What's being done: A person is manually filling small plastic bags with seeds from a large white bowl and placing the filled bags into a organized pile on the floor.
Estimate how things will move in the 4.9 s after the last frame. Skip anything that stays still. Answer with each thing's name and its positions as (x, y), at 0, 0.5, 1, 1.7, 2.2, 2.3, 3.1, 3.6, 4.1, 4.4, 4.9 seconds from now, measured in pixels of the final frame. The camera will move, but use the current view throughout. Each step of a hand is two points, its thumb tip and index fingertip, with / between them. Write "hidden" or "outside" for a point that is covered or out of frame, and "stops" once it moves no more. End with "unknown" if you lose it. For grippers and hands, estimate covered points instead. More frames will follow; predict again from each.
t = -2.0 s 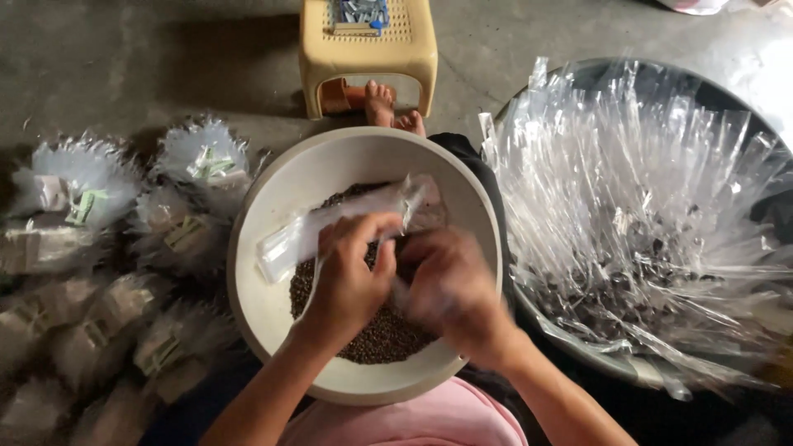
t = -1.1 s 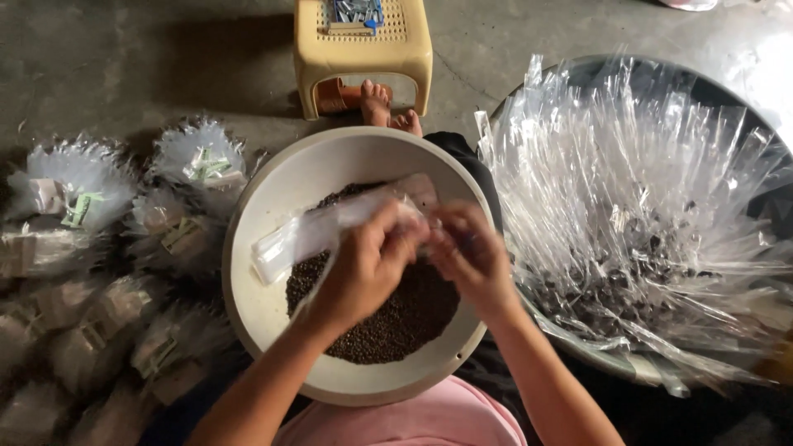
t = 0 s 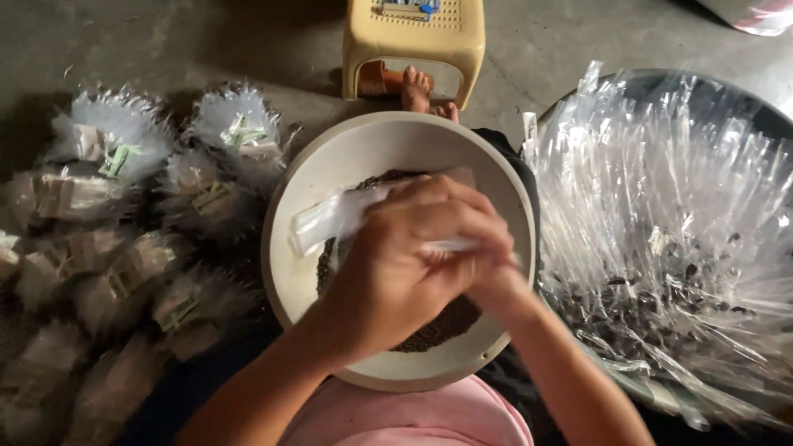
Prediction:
small blue scoop: (539, 263) (488, 229) (477, 271) (460, 336) (479, 260) (483, 262) (517, 274) (534, 280) (492, 248) (469, 230) hidden
small clear plastic bag: (449, 247) (425, 318) (448, 233) (424, 270) (454, 261) (465, 259) (525, 209) hidden hidden hidden hidden
small clear plastic bag: hidden hidden hidden hidden hidden hidden hidden (467, 199) (425, 255) (422, 308) (446, 254)
left hand: (503, 258)/(504, 254) (450, 311)/(431, 299) (497, 241)/(467, 214) (433, 216)/(440, 213) (456, 234)/(462, 224) (471, 273)/(474, 255) (489, 122)/(490, 120) (473, 186)/(466, 186) (480, 296)/(455, 274) (449, 289)/(408, 266) (487, 249)/(470, 226)
right hand: (452, 240)/(442, 227) (494, 214)/(480, 228) (480, 260)/(478, 226) (467, 324)/(419, 318) (459, 260)/(452, 267) (459, 264)/(461, 251) (545, 266)/(539, 263) (574, 252)/(561, 252) (438, 251)/(435, 223) (457, 264)/(450, 257) (535, 235)/(509, 229)

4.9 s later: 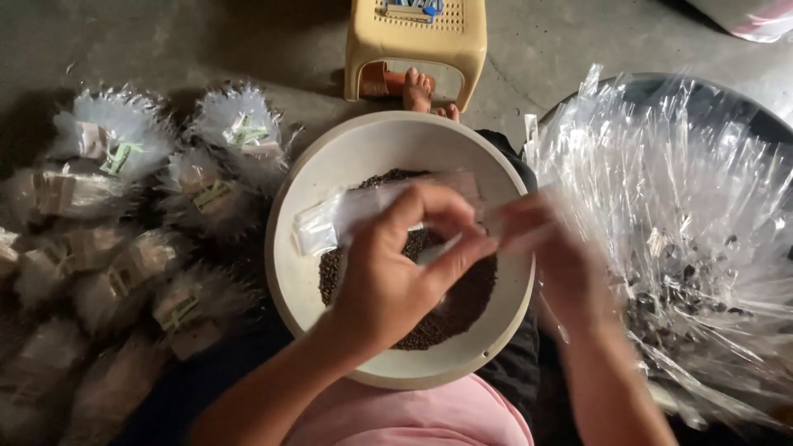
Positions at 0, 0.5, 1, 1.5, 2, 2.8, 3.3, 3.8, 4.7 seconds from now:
small blue scoop: hidden hidden hidden hidden hidden (508, 258) (526, 241) (556, 211) hidden
small clear plastic bag: (446, 250) (509, 223) (492, 234) (466, 247) (442, 196) hidden hidden hidden hidden
small clear plastic bag: hidden hidden hidden hidden hidden (471, 209) (404, 247) (441, 255) (476, 219)
left hand: (487, 245)/(469, 222) (473, 255)/(478, 267) (449, 249)/(475, 240) (462, 263)/(464, 243) (425, 133)/(431, 153) (480, 191)/(471, 195) (444, 271)/(384, 238) (472, 266)/(459, 231) (446, 259)/(472, 250)
right hand: (533, 233)/(508, 227) (614, 206)/(573, 198) (508, 229)/(497, 191) (466, 245)/(468, 237) (455, 261)/(448, 275) (538, 233)/(516, 222) (439, 239)/(429, 244) (581, 202)/(567, 193) (475, 225)/(475, 228)

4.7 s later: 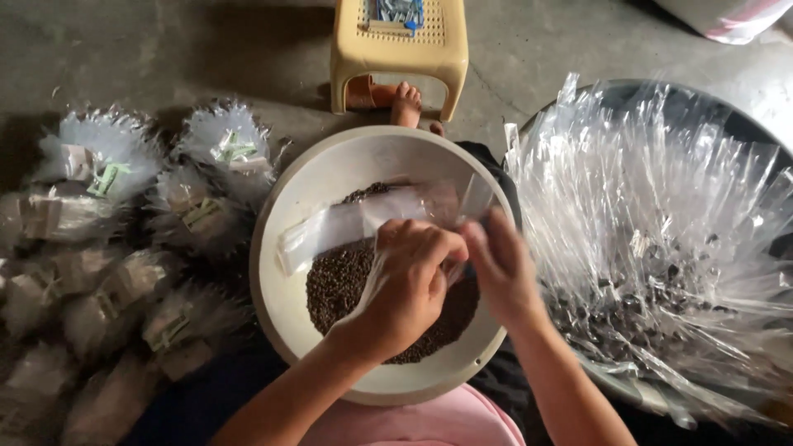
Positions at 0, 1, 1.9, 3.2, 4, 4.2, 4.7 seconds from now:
small blue scoop: hidden hidden (657, 253) (496, 256) (479, 274) hidden hidden
small clear plastic bag: (466, 225) (446, 268) hidden hidden hidden hidden hidden
small clear plastic bag: hidden hidden hidden (394, 305) (404, 297) (407, 286) (404, 296)
left hand: (438, 266)/(461, 256) (448, 244)/(453, 249) (469, 224)/(467, 222) (454, 308)/(440, 281) (417, 305)/(417, 307) (447, 290)/(459, 282) (443, 311)/(401, 289)
right hand: (465, 232)/(465, 234) (470, 259)/(462, 254) (648, 244)/(621, 242) (533, 244)/(504, 247) (494, 267)/(480, 246) (442, 291)/(431, 258) (437, 290)/(438, 284)

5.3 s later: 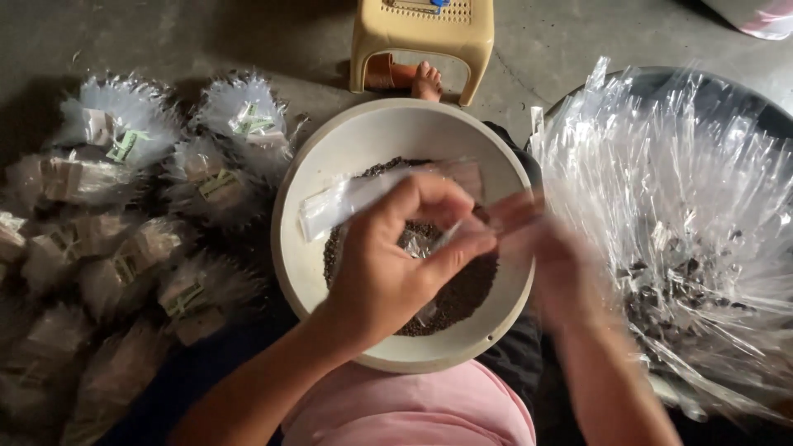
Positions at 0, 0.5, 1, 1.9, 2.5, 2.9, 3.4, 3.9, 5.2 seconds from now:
small blue scoop: hidden hidden hidden (492, 298) (554, 263) (532, 259) (493, 251) hidden hidden
small clear plastic bag: (434, 258) (504, 221) (467, 213) (404, 195) hidden hidden hidden hidden hidden
small clear plastic bag: hidden hidden hidden hidden (377, 215) (428, 269) (452, 281) (449, 249) (445, 235)
left hand: (487, 246)/(468, 213) (462, 245)/(466, 252) (441, 245)/(459, 252) (348, 98)/(351, 107) (461, 222)/(457, 230) (477, 281)/(427, 239) (479, 298)/(459, 258) (501, 254)/(485, 233) (434, 212)/(449, 222)
right hand: (527, 238)/(508, 233) (580, 189)/(561, 208) (470, 211)/(459, 228) (461, 287)/(454, 279) (583, 235)/(564, 240) (455, 254)/(440, 234) (502, 234)/(493, 242) (455, 274)/(457, 222) (454, 227)/(454, 236)

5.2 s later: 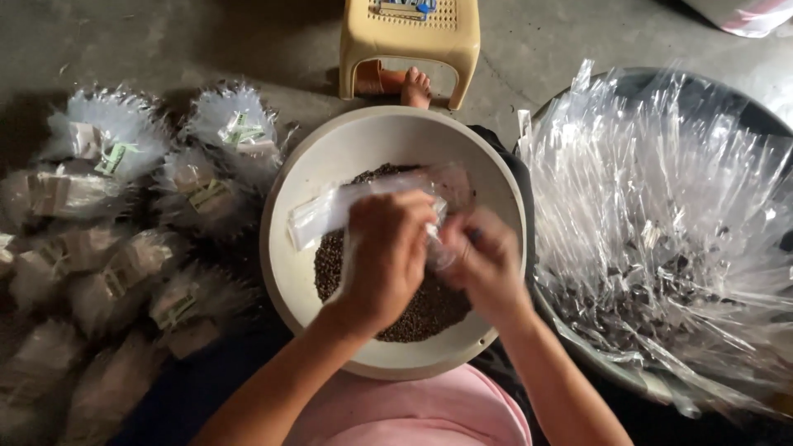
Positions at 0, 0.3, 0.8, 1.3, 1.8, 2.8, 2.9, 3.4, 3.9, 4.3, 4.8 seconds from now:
small blue scoop: hidden hidden (529, 281) hidden hidden (480, 227) (499, 225) hidden hidden hidden hidden
small clear plastic bag: (436, 238) (442, 271) (457, 182) (579, 230) hidden hidden hidden hidden hidden hidden hidden
small clear plastic bag: hidden hidden hidden hidden (398, 210) (441, 281) (435, 295) (474, 216) (441, 237) (458, 222) (447, 259)
left hand: (424, 215)/(439, 224) (438, 246)/(438, 245) (406, 104)/(416, 100) (419, 220)/(414, 173) (443, 238)/(447, 237) (447, 298)/(432, 286) (463, 311)/(450, 289) (491, 238)/(463, 212) (402, 188)/(409, 193) (447, 232)/(469, 233) (447, 270)/(444, 258)
right hand: (445, 230)/(446, 238) (470, 273)/(465, 294) (507, 261)/(501, 260) (604, 246)/(596, 245) (627, 241)/(627, 239) (485, 207)/(473, 224) (511, 200)/(492, 219) (438, 286)/(431, 266) (496, 278)/(496, 297) (466, 220)/(479, 221) (465, 259)/(466, 277)

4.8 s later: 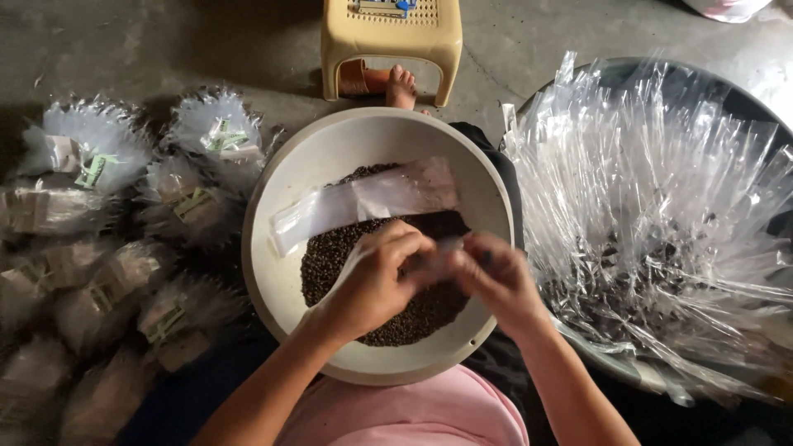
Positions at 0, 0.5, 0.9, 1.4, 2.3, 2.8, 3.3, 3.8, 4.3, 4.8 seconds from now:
small blue scoop: hidden hidden hidden hidden (438, 246) (446, 253) (456, 261) hidden hidden hidden
small clear plastic bag: (436, 260) (528, 179) hidden hidden hidden hidden hidden hidden hidden hidden
small clear plastic bag: hidden hidden (436, 198) (435, 274) (392, 243) (353, 264) (407, 280) (405, 262) (410, 213) (401, 227)
left hand: (436, 272)/(432, 260) (445, 125)/(447, 123) (450, 201)/(447, 212) (451, 274)/(440, 253) (420, 238)/(426, 219) (399, 270)/(320, 243) (438, 296)/(416, 263) (452, 264)/(435, 248) (433, 217)/(430, 205) (386, 172)/(397, 176)
right hand: (453, 260)/(456, 277) (555, 242)/(558, 232) (623, 231)/(598, 230) (423, 246)/(418, 233) (427, 256)/(416, 221) (431, 247)/(420, 247) (488, 252)/(471, 256) (444, 282)/(427, 275) (409, 274)/(416, 248) (418, 279)/(414, 273)

